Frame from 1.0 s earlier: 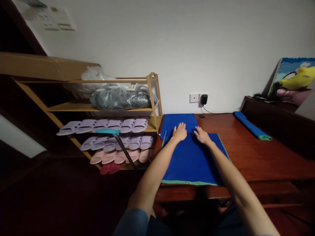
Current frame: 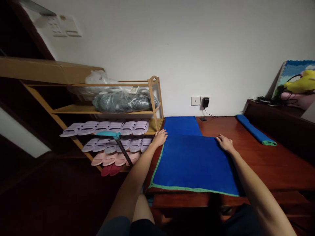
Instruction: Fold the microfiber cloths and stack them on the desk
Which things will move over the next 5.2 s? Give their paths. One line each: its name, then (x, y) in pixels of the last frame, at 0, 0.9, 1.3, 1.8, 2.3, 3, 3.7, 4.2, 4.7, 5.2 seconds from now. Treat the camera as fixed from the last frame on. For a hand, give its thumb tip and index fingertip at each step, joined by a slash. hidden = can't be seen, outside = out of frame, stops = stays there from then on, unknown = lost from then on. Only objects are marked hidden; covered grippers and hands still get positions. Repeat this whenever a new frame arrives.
blue microfiber cloth with green trim: (194, 162) (193, 154) (187, 145) (180, 124) (179, 120) (183, 122) (185, 128) (184, 131) stops
left hand: (168, 135)/(169, 134) (159, 124)/(156, 122) (149, 117)/(146, 114) (139, 99)/(135, 98) (144, 98)/(140, 98) (159, 105)/(157, 105) unknown
right hand: (217, 138)/(216, 137) (231, 128)/(230, 129) (235, 118)/(237, 122) (239, 101)/(241, 104) (228, 98)/(231, 101) (211, 106)/(214, 108) (205, 114)/(205, 112) (196, 127)/(198, 124) (195, 126)/(198, 123) (190, 133)/(192, 129)

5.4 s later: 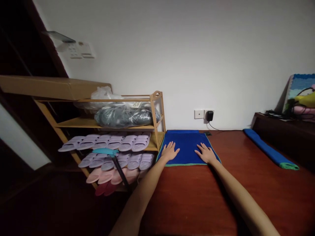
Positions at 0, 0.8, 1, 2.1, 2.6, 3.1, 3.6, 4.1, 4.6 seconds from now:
lighter blue microfiber cloth with green trim: (268, 149) (268, 149) (268, 149) (264, 181) (263, 219) (223, 211) (213, 205) (207, 205) (203, 207)
left hand: (179, 149)/(175, 143) (185, 151)/(180, 145) (185, 151)/(180, 145) (184, 150)/(180, 144) (210, 190)/(216, 179) (192, 221)/(194, 210) (167, 203)/(180, 198) (163, 177)/(165, 170) (164, 178)/(166, 170)
right hand: (195, 151)/(198, 145) (201, 156)/(202, 149) (208, 153)/(208, 148) (254, 205)/(254, 198) (243, 227)/(228, 210) (259, 204)/(255, 191) (250, 196)/(244, 187) (250, 198)/(246, 190) (249, 212)/(243, 194)

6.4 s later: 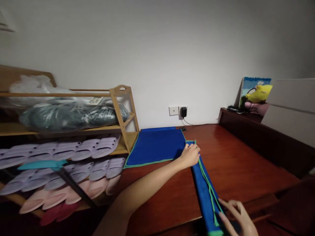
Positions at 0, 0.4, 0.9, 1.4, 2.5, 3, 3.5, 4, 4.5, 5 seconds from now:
lighter blue microfiber cloth with green trim: (204, 184) (204, 184) (209, 187) (206, 183) (193, 182) (195, 184) (187, 187) (186, 188) (194, 184) (218, 179)
left hand: (200, 156)/(200, 153) (201, 179)/(199, 163) (210, 180)/(209, 169) (201, 181)/(200, 177) (168, 195)/(176, 181) (188, 192)/(190, 177) (148, 197)/(157, 182) (145, 166)/(146, 155) unknown
right hand: (221, 217)/(217, 201) (204, 193)/(200, 176) (218, 177)/(212, 162) (216, 181)/(205, 168) (216, 181)/(206, 169) (215, 181)/(205, 169) (215, 181)/(205, 169) (202, 158)/(201, 152) (197, 156)/(199, 149) (218, 154)/(219, 148)

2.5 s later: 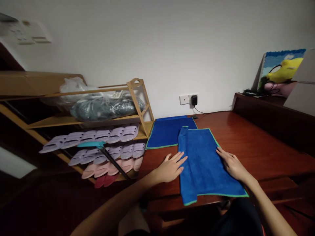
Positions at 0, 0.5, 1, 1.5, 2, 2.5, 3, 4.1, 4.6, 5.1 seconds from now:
lighter blue microfiber cloth with green trim: (204, 162) (206, 163) (198, 166) (198, 166) (205, 164) (228, 161) (227, 159) (228, 157) (229, 158) (232, 160)
left hand: (182, 169)/(188, 159) (199, 168)/(201, 157) (166, 169)/(172, 159) (162, 147)/(161, 139) unknown
right hand: (226, 161)/(216, 151) (225, 161)/(215, 151) (225, 161)/(215, 151) (212, 141)/(211, 136) (207, 140)/(210, 134) (229, 138)/(230, 133) (230, 139)/(230, 133) (243, 141)/(246, 137) (285, 195)/(277, 190) (274, 186)/(280, 187)

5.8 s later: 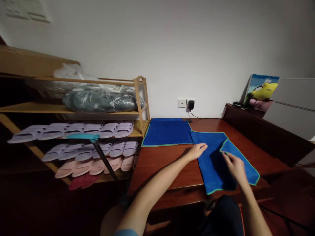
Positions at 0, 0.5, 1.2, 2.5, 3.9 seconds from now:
lighter blue microfiber cloth with green trim: (221, 161) (225, 158) (220, 160) (202, 161) (205, 163)
left hand: (207, 145)/(208, 144) (209, 144)/(210, 140) (206, 146)/(203, 141) (158, 160)/(165, 146) (158, 128)/(157, 129)
right hand: (224, 155)/(221, 154) (211, 163)/(206, 158) (223, 157)/(225, 150) (224, 158)/(225, 150) (231, 157)/(231, 150)

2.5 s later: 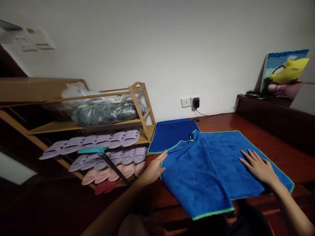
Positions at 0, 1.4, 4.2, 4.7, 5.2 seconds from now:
lighter blue microfiber cloth with green trim: (214, 167) (217, 170) (211, 169) (203, 159) (201, 162)
left hand: (164, 169)/(170, 153) (162, 133)/(161, 134) (159, 142)/(160, 142) (163, 138)/(163, 138) (161, 133)/(159, 134)
right hand: (242, 161)/(242, 151) (250, 159)/(250, 150) (244, 136)/(246, 133) (241, 133)/(241, 134) (239, 129)/(240, 130)

